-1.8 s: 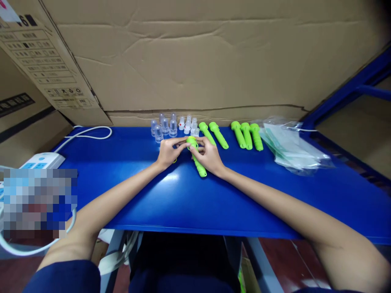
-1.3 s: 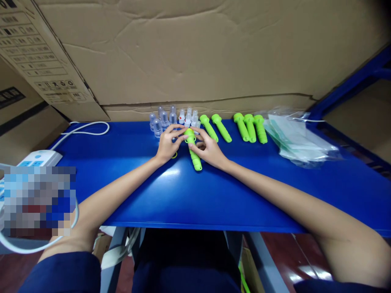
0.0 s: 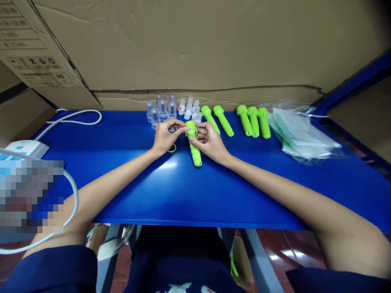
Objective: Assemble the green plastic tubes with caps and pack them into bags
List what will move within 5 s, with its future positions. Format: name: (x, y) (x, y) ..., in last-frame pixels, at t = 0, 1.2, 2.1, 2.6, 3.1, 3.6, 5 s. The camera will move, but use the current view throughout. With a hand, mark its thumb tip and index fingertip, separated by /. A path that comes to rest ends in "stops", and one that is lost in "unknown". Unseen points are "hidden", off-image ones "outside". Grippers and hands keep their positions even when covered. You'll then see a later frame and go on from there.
left hand: (190, 127)/(187, 126) (190, 129)/(185, 123) (191, 128)/(191, 117) (190, 128)/(193, 122) (190, 128)/(189, 124) stops
right hand: (187, 139)/(195, 128) (185, 143)/(191, 123) (188, 140)/(194, 114) (188, 141)/(192, 119) (187, 141)/(192, 124) (188, 140)/(191, 123) (187, 140)/(193, 121)

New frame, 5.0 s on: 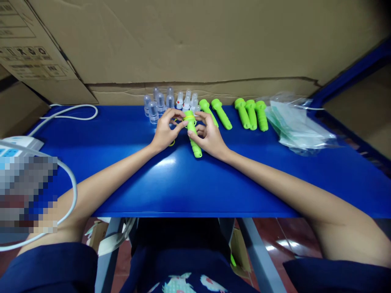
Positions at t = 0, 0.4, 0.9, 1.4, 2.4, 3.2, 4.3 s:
yellow rubber ring: (189, 115) (189, 114) (186, 117) (181, 122) (184, 125) (186, 118) (191, 120)
left hand: (190, 121)/(184, 118) (190, 121)/(183, 119) (189, 120)/(187, 115) (185, 119)/(186, 118) (185, 119)/(189, 120) (183, 113)/(184, 109) (190, 122)/(186, 120)
right hand: (185, 133)/(190, 114) (186, 133)/(190, 115) (187, 135)/(191, 117) (185, 139)/(189, 120) (189, 138)/(187, 118) (188, 134)/(192, 114) (183, 141)/(194, 125)

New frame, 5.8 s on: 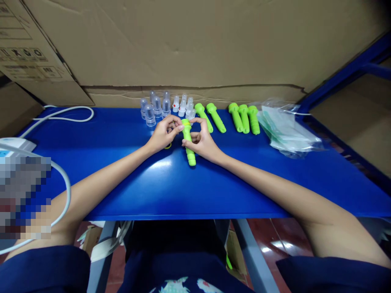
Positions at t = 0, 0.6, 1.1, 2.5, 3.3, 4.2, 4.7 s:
right hand: (179, 143)/(188, 124) (183, 133)/(188, 121) (179, 141)/(189, 125) stops

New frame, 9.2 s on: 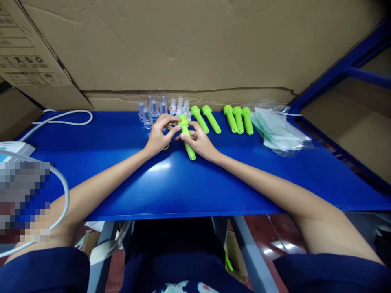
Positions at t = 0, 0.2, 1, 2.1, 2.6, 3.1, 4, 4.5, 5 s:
green plastic tube: (188, 138) (191, 138) (188, 134) (188, 136) (200, 122) (231, 110) (220, 117) stops
green plastic tube: (211, 119) (211, 119) (211, 119) (211, 119) (211, 119) (211, 119) (211, 119) (206, 119) (204, 111)
yellow rubber ring: (183, 120) (183, 120) (183, 118) (183, 119) (198, 107) (228, 96) hidden hidden hidden
left hand: (182, 127)/(181, 122) (183, 129)/(182, 123) (181, 125)/(177, 120) (180, 126)/(178, 125) (176, 125)/(179, 123) (167, 127)/(171, 121) (173, 134)/(173, 132) (172, 128)/(171, 127) (166, 117)/(164, 120)
right hand: (178, 135)/(183, 125) (179, 136)/(185, 124) (184, 127)/(176, 128) (184, 127)/(176, 126) (196, 119)/(199, 105) (225, 111)/(234, 92) (219, 118)/(221, 112) (205, 123)/(207, 115) (203, 118)/(207, 101)

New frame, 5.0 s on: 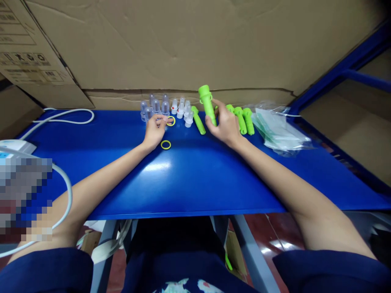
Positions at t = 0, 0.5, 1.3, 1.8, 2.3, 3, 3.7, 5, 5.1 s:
green plastic tube: (210, 110) (187, 131) (200, 144) stops
yellow rubber ring: (170, 121) (172, 116) (186, 124) stops
left hand: (168, 116)/(166, 119) (172, 114)/(172, 113) (187, 129)/(186, 122) (187, 131)/(182, 118) (188, 128)/(179, 119) (187, 126)/(182, 123) (183, 128)/(185, 126) (186, 126)/(180, 130) (186, 125)/(180, 131)
right hand: (205, 118)/(209, 101) (189, 140)/(183, 125) (183, 139)/(184, 116) (184, 140)/(179, 118) (184, 139)/(180, 117) (183, 138)/(183, 117) (183, 139)/(182, 120) stops

